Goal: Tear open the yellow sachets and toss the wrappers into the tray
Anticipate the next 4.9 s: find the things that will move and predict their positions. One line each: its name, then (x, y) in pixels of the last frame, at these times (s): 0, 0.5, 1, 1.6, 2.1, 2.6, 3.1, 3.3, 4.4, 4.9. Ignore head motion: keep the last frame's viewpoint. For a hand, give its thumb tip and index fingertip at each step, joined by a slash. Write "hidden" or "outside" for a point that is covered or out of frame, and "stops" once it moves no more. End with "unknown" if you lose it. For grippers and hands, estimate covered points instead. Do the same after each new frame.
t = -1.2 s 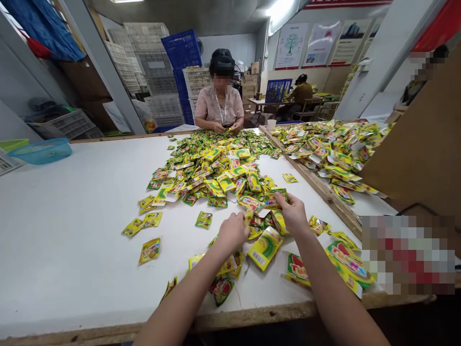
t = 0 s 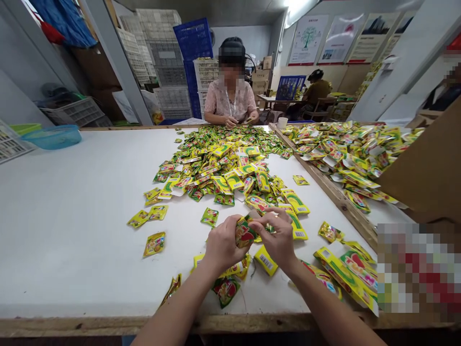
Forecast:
yellow-green candy box: (244, 232) (244, 216) (238, 221) (240, 225) (360, 120) hidden hidden hidden hidden hidden
bunch of yellow-green sachets: hidden hidden hidden hidden (210, 217) (217, 210) (240, 223) (242, 226) (257, 225) (248, 225)
left hand: (248, 240)/(242, 220) (244, 223)/(233, 208) (242, 222)/(234, 212) (236, 219)/(234, 215) (214, 213)/(207, 206) (216, 210)/(217, 208) (238, 220)/(234, 219) (239, 217)/(237, 220) (240, 239)/(237, 223) (241, 240)/(235, 225)
right hand: (250, 220)/(253, 225) (247, 221)/(251, 213) (251, 218)/(255, 211) (245, 226)/(245, 220) (339, 135)/(335, 127) (257, 236)/(248, 230) (243, 214)/(241, 217) (244, 219)/(243, 220) (250, 228)/(247, 222) (242, 229)/(247, 213)

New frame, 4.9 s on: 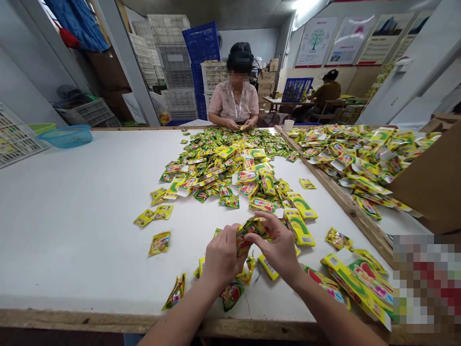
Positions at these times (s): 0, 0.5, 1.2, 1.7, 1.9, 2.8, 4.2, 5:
yellow-green candy box: (243, 242) (238, 238) (239, 230) hidden hidden hidden hidden hidden
yellow-green candy box: (205, 266) (205, 266) (205, 266) (205, 266) (205, 266) (205, 266) (246, 225) (252, 234)
bunch of yellow-green sachets: hidden hidden hidden hidden hidden (260, 222) (284, 212) (270, 225)
left hand: (245, 243)/(240, 227) (241, 245)/(236, 228) (236, 228)/(230, 225) (241, 236)/(239, 223) (229, 229)/(230, 223) (192, 224)/(192, 222) (243, 238)/(240, 219) (252, 238)/(245, 222)
right hand: (247, 232)/(252, 216) (237, 239)/(237, 237) (246, 231)/(256, 211) (320, 159)/(336, 148) (236, 210)/(227, 198) (254, 219)/(256, 215) (282, 210)/(281, 207) (267, 223)/(267, 220)

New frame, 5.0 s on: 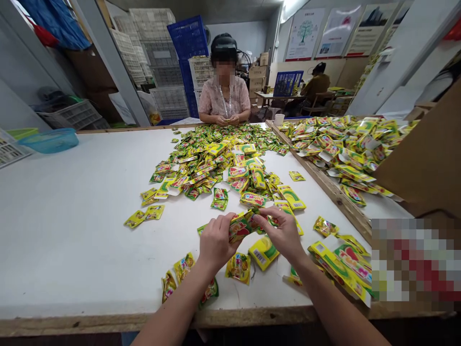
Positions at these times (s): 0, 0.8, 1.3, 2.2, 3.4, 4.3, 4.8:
yellow-green candy box: (264, 252) (264, 252) (264, 252) (264, 252) (263, 235) (231, 223) (233, 228)
bunch of yellow-green sachets: hidden hidden (212, 230) (231, 218) (318, 225) (247, 209) (243, 211)
left hand: (242, 231)/(234, 216) (236, 222)/(235, 222) (214, 237)/(212, 221) (225, 215)/(223, 208) (253, 246)/(256, 240) (234, 232)/(224, 215) (240, 233)/(228, 218)
right hand: (254, 215)/(254, 213) (244, 223)/(252, 203) (318, 147)/(321, 139) (242, 206)/(238, 212) (318, 219)/(311, 218) (248, 211)/(245, 207) (240, 215)/(247, 216)

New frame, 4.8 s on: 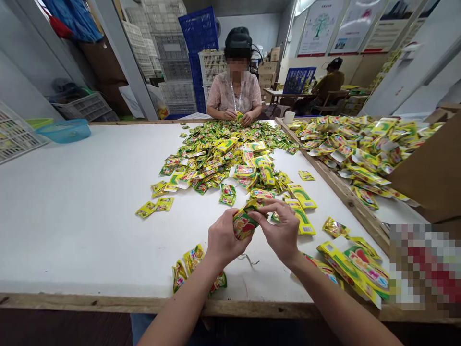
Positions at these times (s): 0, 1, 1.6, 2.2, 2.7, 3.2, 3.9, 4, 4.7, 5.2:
yellow-green candy box: (262, 194) (262, 194) (262, 194) (262, 194) (262, 194) (265, 204) (251, 215) (250, 216) (253, 221) (253, 222)
bunch of yellow-green sachets: hidden hidden (228, 203) (252, 210) (260, 211) (304, 192) (277, 206) (275, 207) (274, 212) (271, 212)
left hand: (250, 228)/(239, 213) (242, 224)/(239, 210) (220, 183)/(222, 179) (212, 197)/(212, 190) (260, 203)/(258, 205) (264, 210)/(258, 197) (258, 222)/(246, 204) (257, 222)/(246, 205) (256, 224)/(251, 209) (257, 230)/(253, 213)

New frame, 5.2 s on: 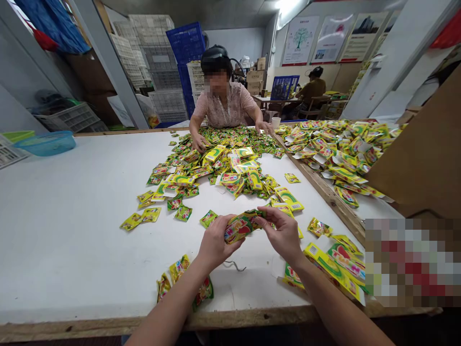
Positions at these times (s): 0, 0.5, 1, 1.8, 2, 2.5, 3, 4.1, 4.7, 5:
bunch of yellow-green sachets: hidden hidden hidden hidden hidden hidden (213, 218) (233, 222) (270, 199) (268, 197)
left hand: (242, 237)/(237, 219) (242, 245)/(237, 227) (246, 240)/(238, 223) (240, 226)/(236, 222) (241, 227)/(236, 223) (243, 230)/(239, 229) (219, 229)/(214, 219) (232, 224)/(226, 215) (240, 183)/(233, 181) (219, 196)/(213, 184)
right hand: (255, 217)/(256, 209) (250, 221)/(248, 219) (252, 221)/(252, 222) (244, 223)/(243, 224) (243, 226)/(244, 224) (245, 232)/(246, 219) (294, 174)/(293, 173) (235, 215)/(235, 218) (265, 194)/(264, 196) (265, 195)/(264, 196)

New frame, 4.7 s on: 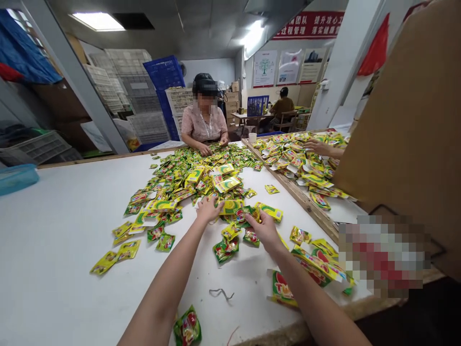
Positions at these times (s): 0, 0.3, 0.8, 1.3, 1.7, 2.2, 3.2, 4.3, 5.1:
yellow-green candy box: hidden (200, 209) (212, 247) (217, 261) (215, 257) (214, 258) (207, 252) hidden hidden
bunch of yellow-green sachets: (250, 215) (247, 213) (236, 227) (226, 247) (224, 244) hidden hidden hidden hidden
bunch of yellow-green sachets: hidden hidden hidden hidden hidden hidden hidden (157, 239) (205, 254)
left hand: (223, 200)/(217, 200) (203, 217)/(197, 204) (215, 259)/(208, 236) (213, 271)/(214, 246) (214, 266)/(209, 243) (214, 263)/(210, 243) (204, 250)/(199, 247) (165, 243)/(171, 234) (199, 246)/(193, 254)
right hand: (243, 211)/(245, 213) (244, 212)/(245, 212) (236, 231)/(236, 227) (221, 254)/(220, 248) (225, 240)/(224, 242) (219, 251)/(214, 252) (214, 250)/(225, 228) (237, 237)/(232, 236) (209, 247)/(210, 243)

